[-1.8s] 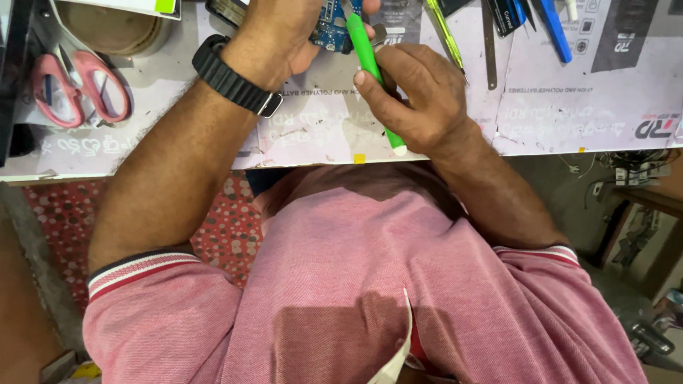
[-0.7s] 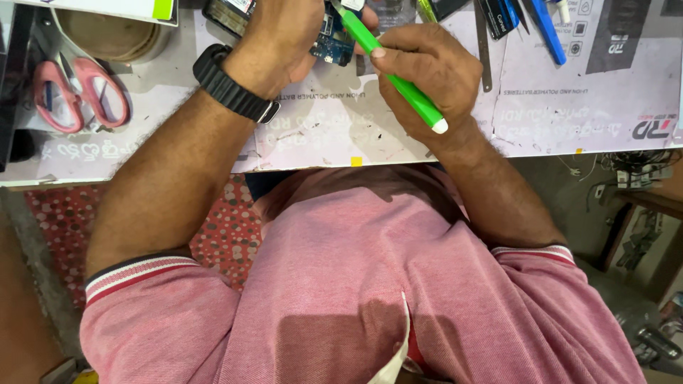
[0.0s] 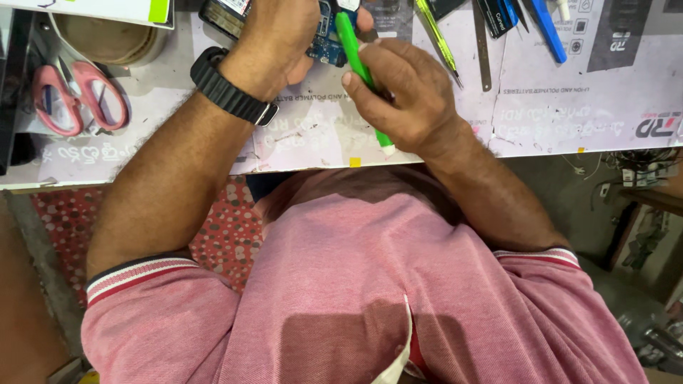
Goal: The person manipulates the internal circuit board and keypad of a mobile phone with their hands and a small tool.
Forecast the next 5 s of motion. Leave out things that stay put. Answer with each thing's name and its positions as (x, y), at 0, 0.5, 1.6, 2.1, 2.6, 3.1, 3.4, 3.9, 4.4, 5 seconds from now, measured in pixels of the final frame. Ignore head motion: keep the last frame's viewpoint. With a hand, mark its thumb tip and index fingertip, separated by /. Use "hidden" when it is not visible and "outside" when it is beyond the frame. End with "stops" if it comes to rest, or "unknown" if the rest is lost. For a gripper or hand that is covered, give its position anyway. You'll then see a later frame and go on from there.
blue phone circuit board: (329, 32) (330, 24) (341, 19) (329, 20) (325, 25) (321, 25) (323, 27) (323, 22) (331, 13) (333, 6)
green utility knife: (363, 78) (455, 55) (465, 31) (408, 82) (377, 82) (364, 84) (363, 83) (442, 50) (458, 33) (461, 37)
right hand: (351, 80)/(349, 73) (425, 41)/(441, 27) (445, 19)/(458, 8) (387, 61)/(394, 52) (358, 74)/(359, 67) (350, 86)/(350, 77) (346, 84)/(345, 77) (409, 28)/(435, 8) (437, 16)/outside (447, 1)/outside

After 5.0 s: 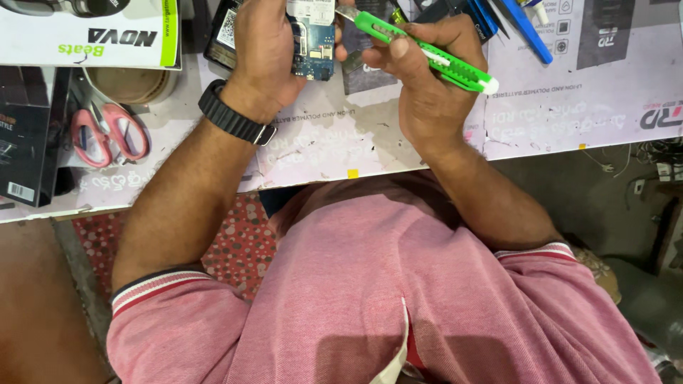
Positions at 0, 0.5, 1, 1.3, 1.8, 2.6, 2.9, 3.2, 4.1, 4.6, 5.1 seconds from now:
blue phone circuit board: (313, 32) (312, 32) (315, 34) (316, 34) (320, 34) (318, 37) (318, 39) (319, 39) (319, 45) stops
green utility knife: (418, 49) (418, 55) (423, 52) (424, 38) (426, 36) (429, 47) (427, 38) (404, 95) (377, 102) (357, 101) (366, 95)
left hand: outside outside outside outside outside outside/(332, 4) outside/(337, 9) outside outside/(337, 5) outside/(330, 8) outside/(330, 9)
right hand: (397, 18)/(410, 12) (394, 26)/(409, 13) (399, 20)/(414, 10) (416, 12)/(418, 10) (419, 10)/(421, 10) (409, 16)/(422, 7) (419, 8)/outside (376, 79)/(391, 69) (358, 89)/(361, 87) (346, 103)/(346, 97) (346, 100)/(348, 89)

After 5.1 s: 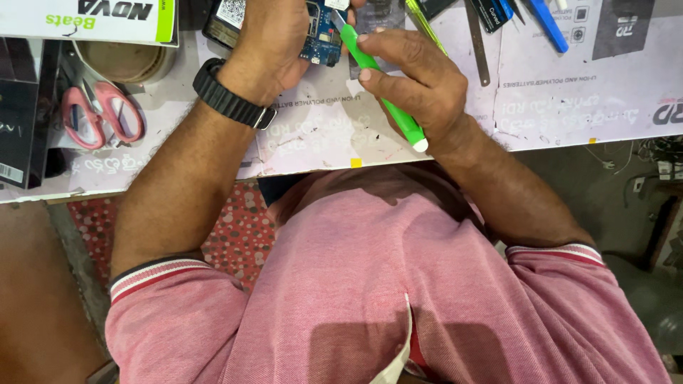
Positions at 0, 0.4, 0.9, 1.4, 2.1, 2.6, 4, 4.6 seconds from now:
blue phone circuit board: (324, 29) (322, 29) (325, 31) (324, 31) (311, 24) (316, 25) (323, 26) (328, 30)
green utility knife: (378, 81) (375, 79) (378, 79) (378, 78) (423, 63) (457, 20) (456, 15) (448, 7)
right hand: (357, 86)/(360, 74) (358, 83)/(361, 71) (361, 85)/(363, 71) (360, 84)/(362, 72) (401, 56)/(421, 42) (451, 19)/outside (454, 21)/outside (454, 2)/outside

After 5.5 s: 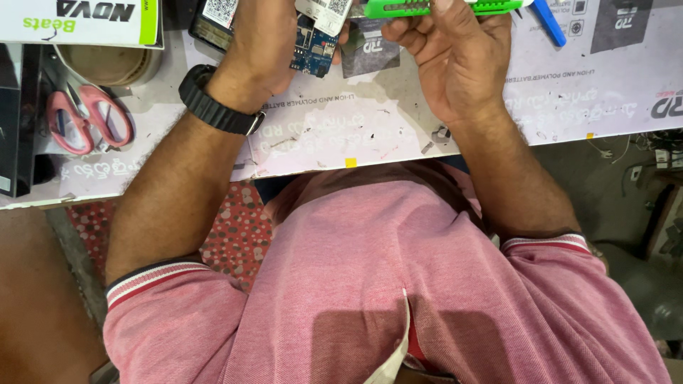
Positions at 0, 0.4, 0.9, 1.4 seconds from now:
green utility knife: (435, 6) (438, 7) (482, 10) (442, 42)
left hand: outside outside/(339, 3) outside/(340, 2) outside
right hand: outside/(428, 4) outside/(428, 0) (462, 1)/outside (401, 26)/(425, 11)

